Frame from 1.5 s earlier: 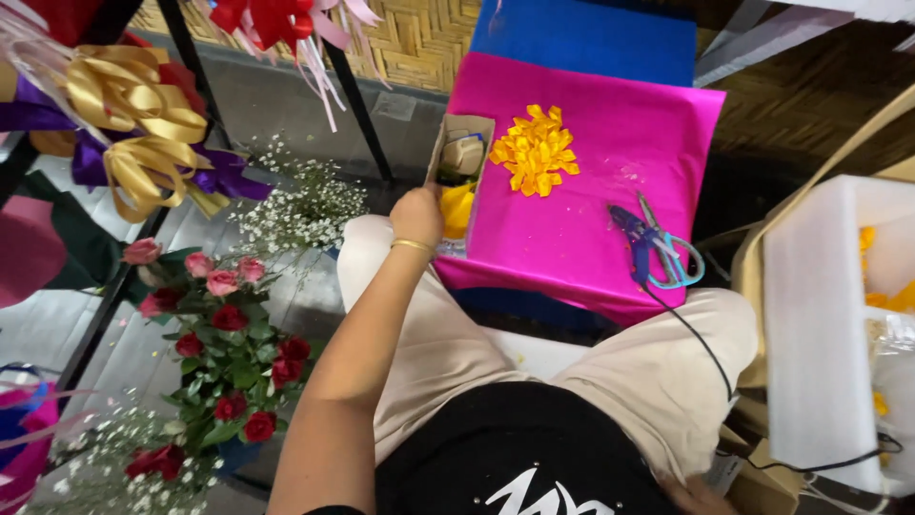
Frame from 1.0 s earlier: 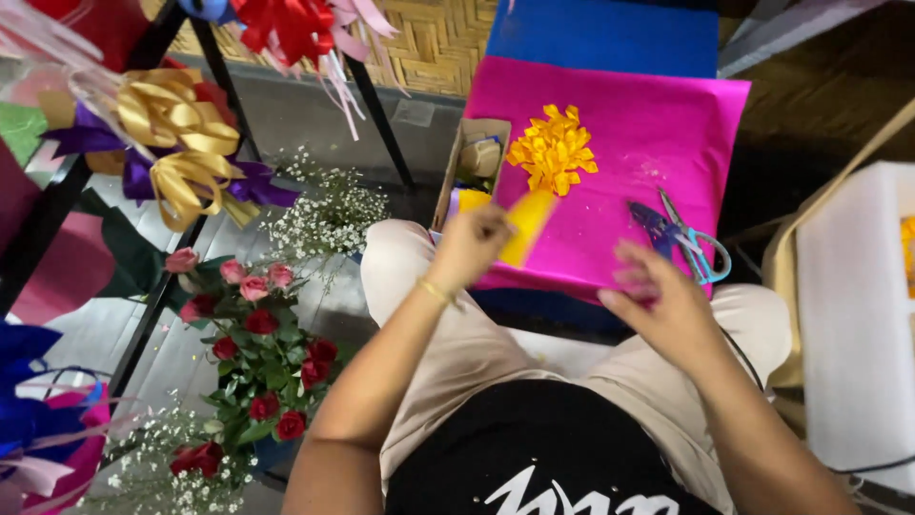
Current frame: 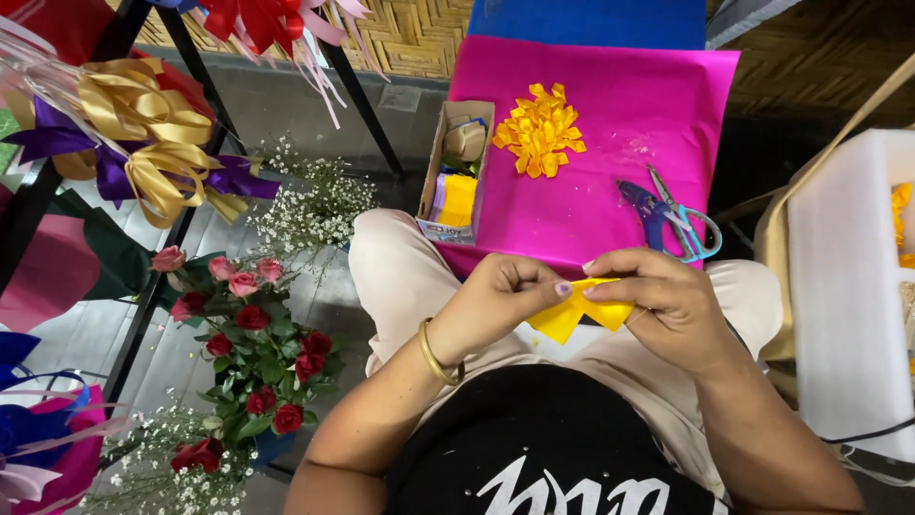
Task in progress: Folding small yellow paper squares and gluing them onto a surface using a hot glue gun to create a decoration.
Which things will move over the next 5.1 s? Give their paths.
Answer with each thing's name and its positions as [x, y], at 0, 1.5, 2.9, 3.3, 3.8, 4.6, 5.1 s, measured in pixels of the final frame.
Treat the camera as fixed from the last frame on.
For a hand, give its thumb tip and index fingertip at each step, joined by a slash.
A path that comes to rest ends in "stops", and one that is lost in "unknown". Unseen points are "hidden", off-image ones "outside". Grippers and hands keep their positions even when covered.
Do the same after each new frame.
yellow ribbon piece: [579, 306] [591, 301] [577, 299] [580, 360] [583, 277] [577, 306] [576, 307]
blue hot glue gun: [646, 207] [646, 207] [646, 207] [646, 207] [646, 207] [646, 207] [684, 202]
left hand: [565, 289]/[568, 295] [575, 296]/[582, 294] [567, 289]/[579, 286] [569, 345]/[567, 347] [572, 290]/[578, 292] [555, 311]/[563, 304] [559, 313]/[568, 308]
right hand: [602, 294]/[586, 294] [589, 283]/[597, 281] [592, 293]/[591, 283] [579, 341]/[573, 339] [590, 299]/[593, 299] [644, 256]/[669, 257] [665, 215]/[674, 216]

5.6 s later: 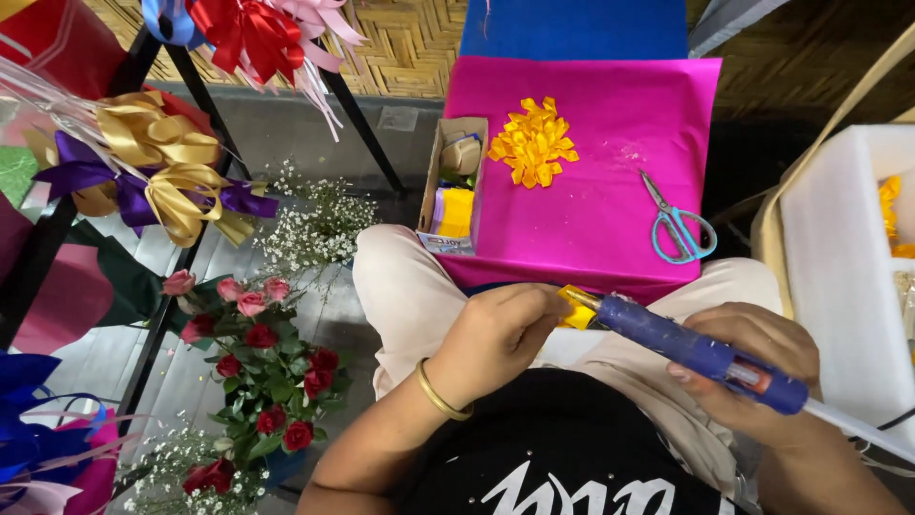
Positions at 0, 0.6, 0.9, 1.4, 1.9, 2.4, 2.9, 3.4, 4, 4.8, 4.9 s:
yellow ribbon piece: [576, 308] [574, 306] [571, 305] [566, 303] [560, 296] [566, 290] [579, 293] [581, 302] [582, 312] [579, 305] [585, 312]
blue hot glue gun: [693, 351] [688, 348] [693, 348] [701, 346] [662, 205] [630, 219] stops
left hand: [557, 312]/[565, 313] [554, 310]/[560, 314] [548, 308]/[556, 312] [543, 305]/[550, 309] [553, 303]/[537, 266] [559, 293]/[543, 242] [580, 298]/[572, 255] [570, 293]/[577, 288] [568, 294]/[578, 288] [571, 299]/[572, 299] [577, 307]/[578, 304]
right hand: [670, 364]/[685, 340] [668, 358]/[690, 342] [674, 358]/[696, 342] [680, 356]/[703, 348] [652, 221]/[657, 218] [621, 238]/[669, 211] [592, 297]/[593, 288] [596, 292]/[593, 297] [591, 299]/[590, 287] [639, 320]/[602, 249] [601, 320]/[593, 264]

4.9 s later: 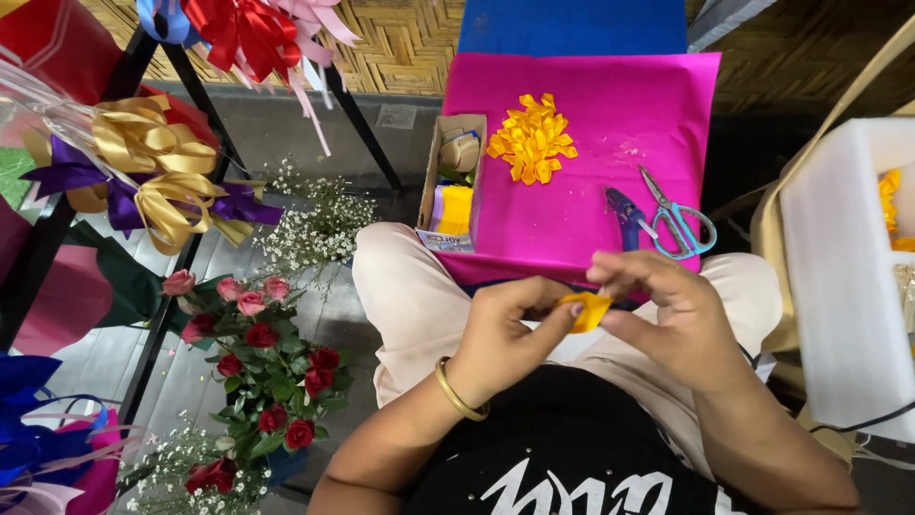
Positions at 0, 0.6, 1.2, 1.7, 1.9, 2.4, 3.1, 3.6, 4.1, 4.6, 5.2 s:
yellow ribbon piece: [586, 310] [560, 289] [555, 276] [541, 266] [545, 267] [546, 269] [537, 262] [547, 268] [569, 287] [573, 303] [576, 302]
blue hot glue gun: [626, 215] [626, 215] [626, 215] [687, 263] [672, 314] [663, 309] [651, 214] [630, 223] stops
left hand: [578, 306]/[579, 302] [556, 295]/[554, 260] [549, 284]/[552, 272] [533, 266]/[540, 266] [536, 267]/[541, 269] [538, 271]/[543, 269] [526, 261]/[533, 260] [540, 268]/[543, 261] [564, 285]/[568, 280] [576, 305]/[578, 297] [577, 317]/[577, 298]
right hand: [602, 319]/[594, 263] [627, 289]/[623, 264] [611, 238]/[638, 229] [673, 284]/[675, 258] [659, 333]/[664, 318] [651, 329]/[661, 318] [646, 230]/[655, 221] [615, 249]/[645, 227] [624, 303]/[630, 298] [590, 317]/[594, 310] [593, 312]/[608, 276]

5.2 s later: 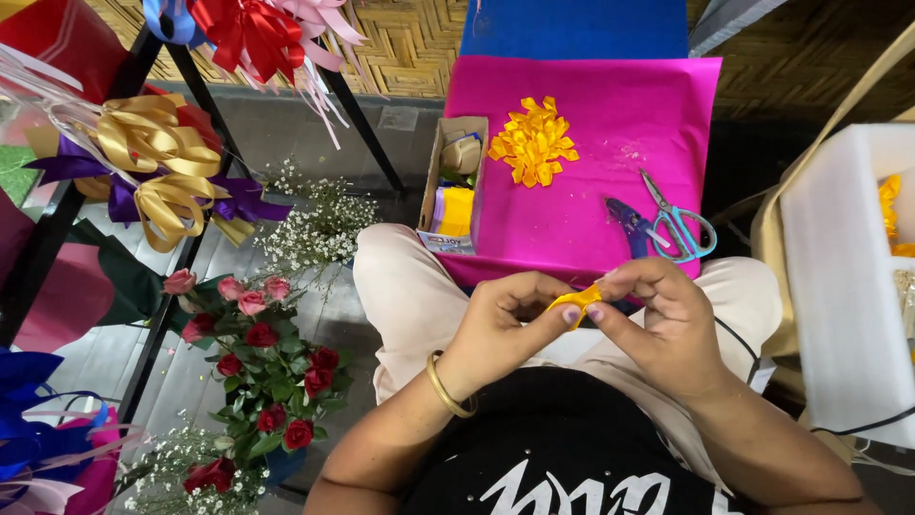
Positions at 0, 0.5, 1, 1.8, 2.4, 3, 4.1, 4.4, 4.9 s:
yellow ribbon piece: [578, 302] [567, 296] [561, 288] [553, 283] [557, 289] [537, 271] [561, 289] [564, 297] [567, 302]
blue hot glue gun: [631, 225] [631, 225] [630, 222] [692, 331] [690, 333] [760, 257] [635, 223] stops
left hand: [579, 317]/[579, 298] [569, 303]/[565, 291] [562, 293]/[555, 285] [555, 289]/[552, 283] [561, 294]/[560, 289] [542, 279]/[534, 272] [567, 292]/[559, 280] [573, 300]/[568, 289] [569, 299]/[573, 294]
right hand: [595, 312]/[610, 277] [644, 294]/[646, 221] [618, 242]/[643, 239] [664, 344]/[680, 329] [660, 342]/[684, 335] [738, 275]/[726, 244] [596, 297]/[595, 265] [584, 306]/[580, 282] [586, 309]/[584, 295]

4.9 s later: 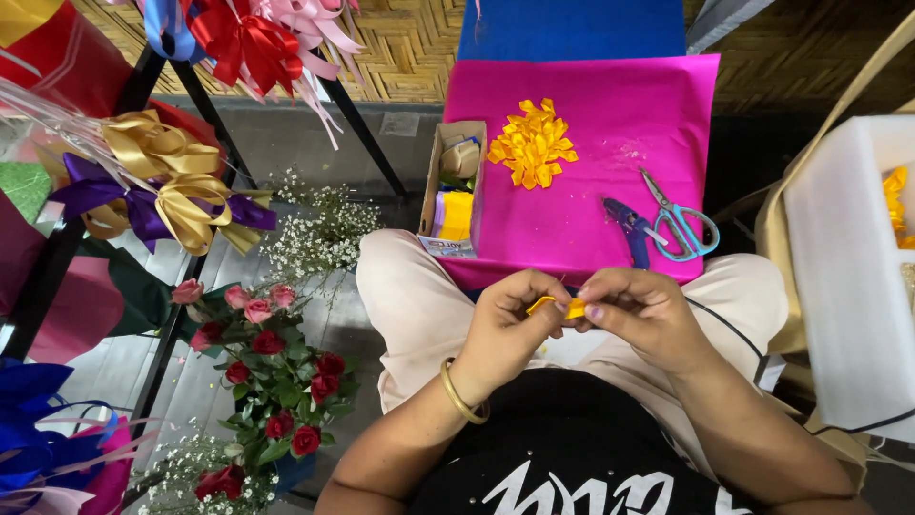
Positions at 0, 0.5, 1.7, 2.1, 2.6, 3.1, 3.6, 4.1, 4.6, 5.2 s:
yellow ribbon piece: [563, 306] [559, 306] [570, 306] [564, 296] [557, 296] [548, 294] [544, 301] [559, 314] stops
light blue scissors: [672, 217] [672, 217] [672, 217] [672, 217] [672, 217] [670, 212] [723, 216] [625, 343] [624, 339] [679, 310]
left hand: [566, 303]/[569, 298] [563, 302]/[568, 294] [565, 308]/[568, 292] [563, 293]/[568, 294] [562, 304]/[569, 299] [557, 294]/[559, 305] [554, 301]/[557, 314] [569, 315]/[568, 325] [572, 317]/[578, 329] [566, 311]/[570, 315]
right hand: [582, 313]/[580, 299] [583, 322]/[574, 307] [586, 310]/[582, 307] [594, 299]/[582, 284] [681, 214]/[657, 228] [657, 234]/[690, 224] [704, 259]/[709, 238] [623, 437]/[626, 318] [623, 428]/[636, 327] [672, 371]/[675, 304]

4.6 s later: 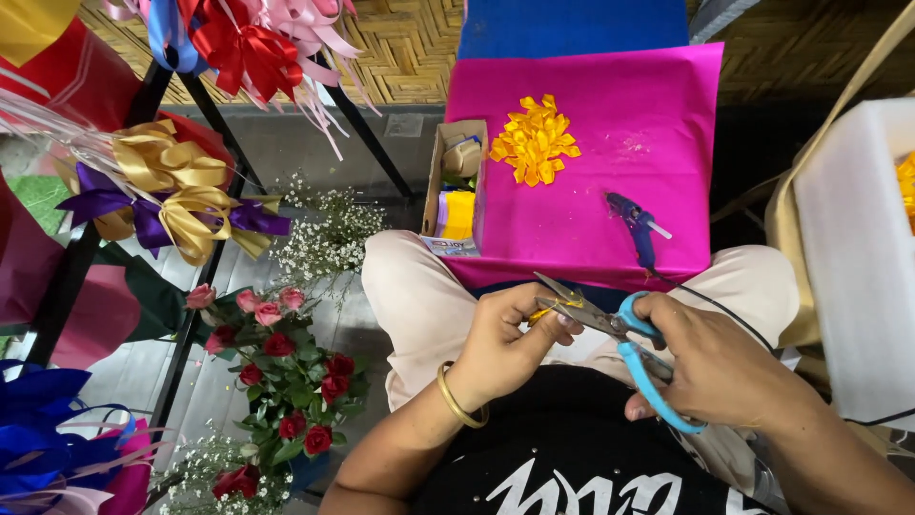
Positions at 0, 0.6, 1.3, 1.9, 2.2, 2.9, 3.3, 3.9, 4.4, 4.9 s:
yellow ribbon piece: [550, 308] [553, 302] [543, 290] [567, 272] [569, 235] hidden hidden hidden hidden hidden
light blue scissors: [622, 332] [680, 302] [674, 215] [682, 214] stops
yellow ribbon piece: [459, 216] [459, 216] [459, 216] [459, 216] [459, 216] [459, 216] [465, 211] [461, 211] [531, 250] [579, 282]
left hand: [569, 311]/[575, 322] [563, 305]/[567, 309] [535, 296]/[545, 251] [501, 276]/[508, 257] [399, 315]/[401, 322] [436, 322]/[435, 303] [462, 211]/[457, 204] [451, 211]/[447, 199] [523, 244]/[520, 221] [533, 244]/[552, 272]
right hand: [626, 422]/[637, 320] [677, 364]/[678, 297] [684, 218]/[696, 203] [592, 273]/[587, 260] [588, 236]/[584, 228] [543, 231]/[540, 233] [559, 281]/[569, 302] [549, 284]/[555, 299] [553, 275]/[554, 233] [591, 275]/[585, 264]

